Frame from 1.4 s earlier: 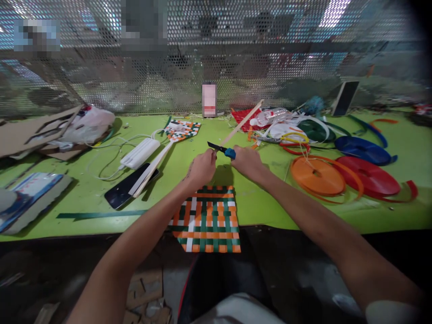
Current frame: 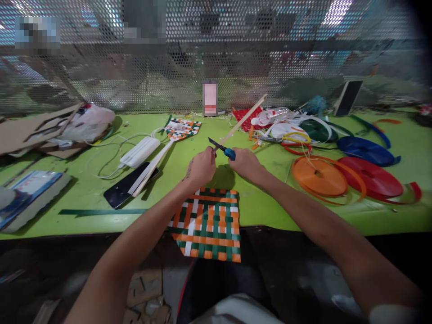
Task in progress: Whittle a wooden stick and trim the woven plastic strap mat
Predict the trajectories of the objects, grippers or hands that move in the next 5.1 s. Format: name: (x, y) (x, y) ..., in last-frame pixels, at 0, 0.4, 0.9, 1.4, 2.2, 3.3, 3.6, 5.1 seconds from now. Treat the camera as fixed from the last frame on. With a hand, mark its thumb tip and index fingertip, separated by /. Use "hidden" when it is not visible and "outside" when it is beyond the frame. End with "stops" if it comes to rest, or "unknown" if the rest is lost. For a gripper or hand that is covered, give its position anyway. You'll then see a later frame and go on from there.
blue-handled knife: (223, 148) (224, 150) (224, 147) (222, 146) (228, 148) (228, 145) (239, 137) (255, 126)
right hand: (232, 159)/(231, 159) (235, 158)/(235, 158) (237, 158)/(236, 155) (236, 157)/(233, 152) (235, 154)/(237, 155) (243, 154)/(244, 152) (255, 143)/(257, 142) (265, 137)/(268, 136)

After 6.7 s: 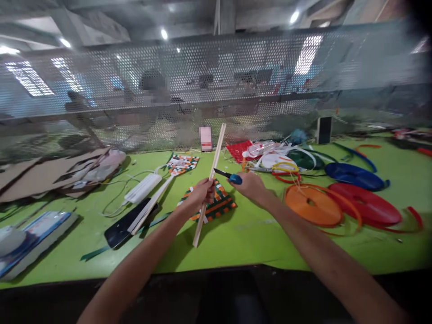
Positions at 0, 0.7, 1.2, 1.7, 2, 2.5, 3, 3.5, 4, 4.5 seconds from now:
blue-handled knife: (229, 176) (221, 185) (220, 182) (219, 183) (219, 183) (219, 182) (219, 184) (219, 186) (227, 197) (228, 199)
long flat wooden stick: (210, 183) (211, 192) (210, 186) (210, 186) (209, 186) (209, 186) (209, 187) stops
left hand: (217, 178)/(212, 185) (219, 186)/(215, 193) (216, 180)/(214, 189) unknown
right hand: (229, 180)/(236, 182) (222, 194)/(227, 190) (219, 188)/(227, 189) (217, 190)/(227, 191) (218, 189)/(226, 191) (216, 189)/(227, 190) (216, 191)/(226, 193) (216, 188)/(224, 197) stops

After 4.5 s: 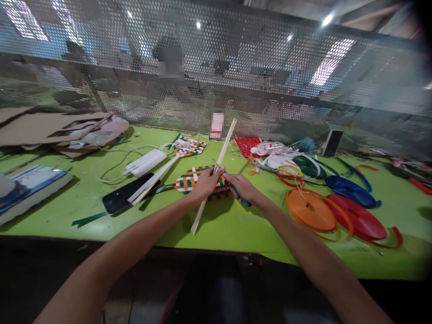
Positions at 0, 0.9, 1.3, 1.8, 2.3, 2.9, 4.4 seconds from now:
blue-handled knife: (234, 189) (224, 175) stops
right hand: (224, 175)/(229, 188) (221, 179)/(226, 186) (221, 180)/(227, 183) (222, 180)/(229, 182) (223, 180)/(227, 186) (226, 182)/(230, 185) (227, 185)/(231, 183)

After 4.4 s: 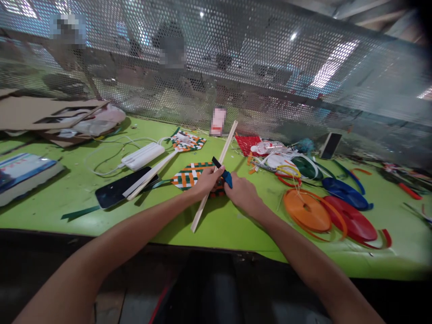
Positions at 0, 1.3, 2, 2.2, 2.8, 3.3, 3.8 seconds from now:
blue-handled knife: (224, 173) (245, 163) (232, 171) (232, 174) (229, 176) stops
left hand: (228, 166)/(218, 176) (222, 171)/(225, 176) (206, 169)/(209, 170) (207, 169)/(210, 170) (206, 169)/(211, 171) (207, 171)/(207, 170) (206, 171)/(206, 170)
right hand: (226, 183)/(230, 180) (241, 165)/(244, 163) (229, 176)/(237, 183) (229, 178)/(238, 187) (228, 180)/(236, 185) (229, 181)/(238, 186) (228, 181)/(238, 188)

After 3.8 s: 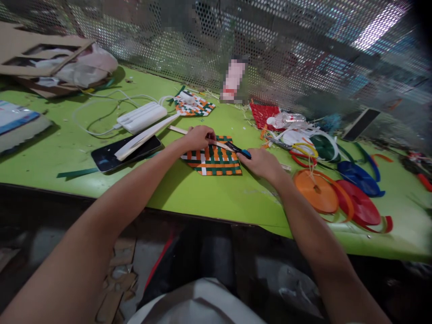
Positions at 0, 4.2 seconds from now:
blue-handled knife: (238, 150) (245, 157)

